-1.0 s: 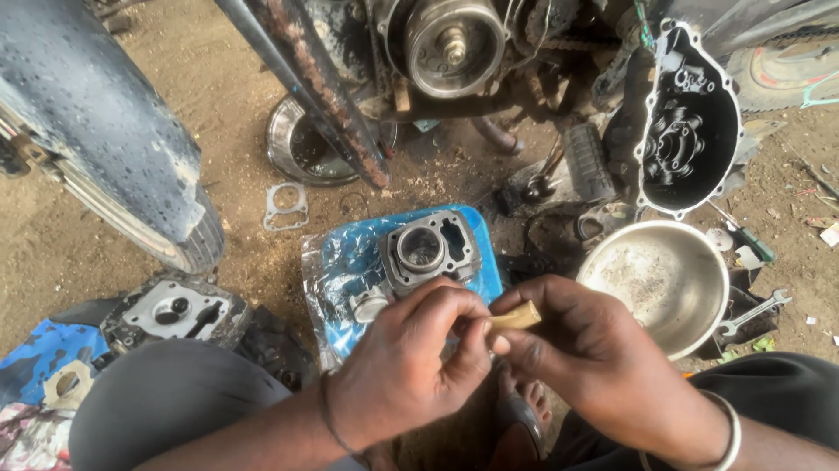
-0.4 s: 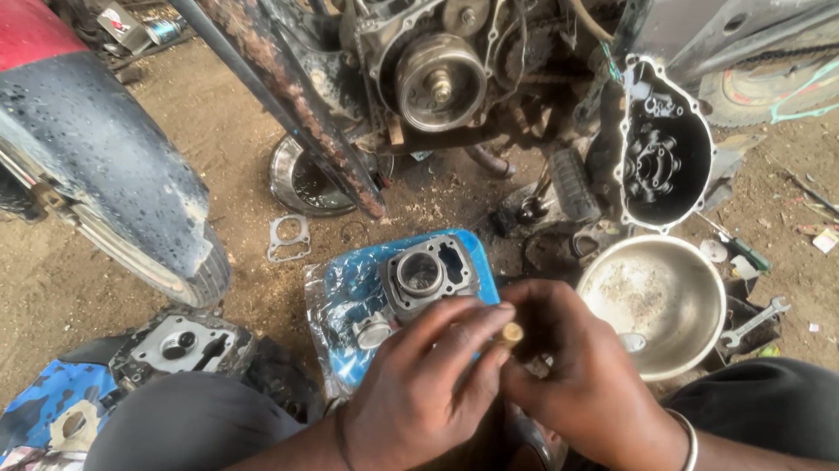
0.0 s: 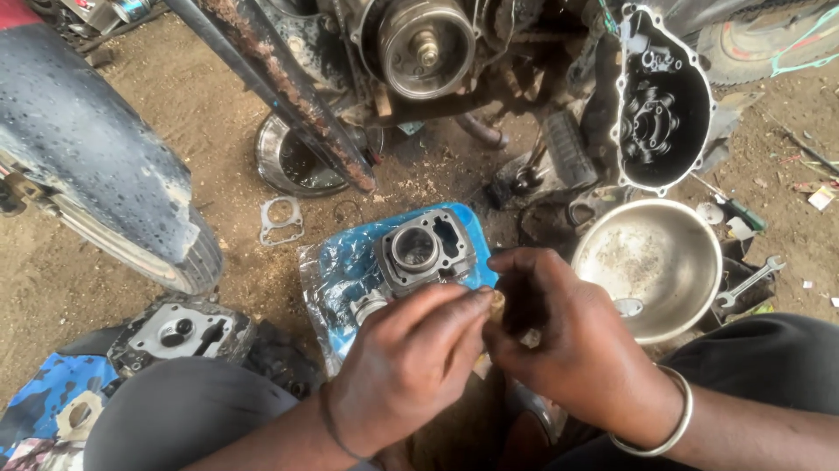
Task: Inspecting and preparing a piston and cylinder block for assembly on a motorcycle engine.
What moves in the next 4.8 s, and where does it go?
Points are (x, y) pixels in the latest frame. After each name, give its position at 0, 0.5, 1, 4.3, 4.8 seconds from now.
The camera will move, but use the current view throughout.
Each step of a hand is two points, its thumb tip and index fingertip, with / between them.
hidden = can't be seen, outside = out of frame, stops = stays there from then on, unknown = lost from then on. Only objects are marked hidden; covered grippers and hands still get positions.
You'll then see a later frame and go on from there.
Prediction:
piston pin with brown paper wrapping: (496, 302) (482, 311) (472, 310) hidden hidden
left hand: (485, 323)/(484, 297) (464, 314)/(459, 295) (456, 317)/(450, 307) unknown
right hand: (489, 333)/(494, 260) (484, 345)/(487, 272) (491, 344)/(473, 290) outside outside

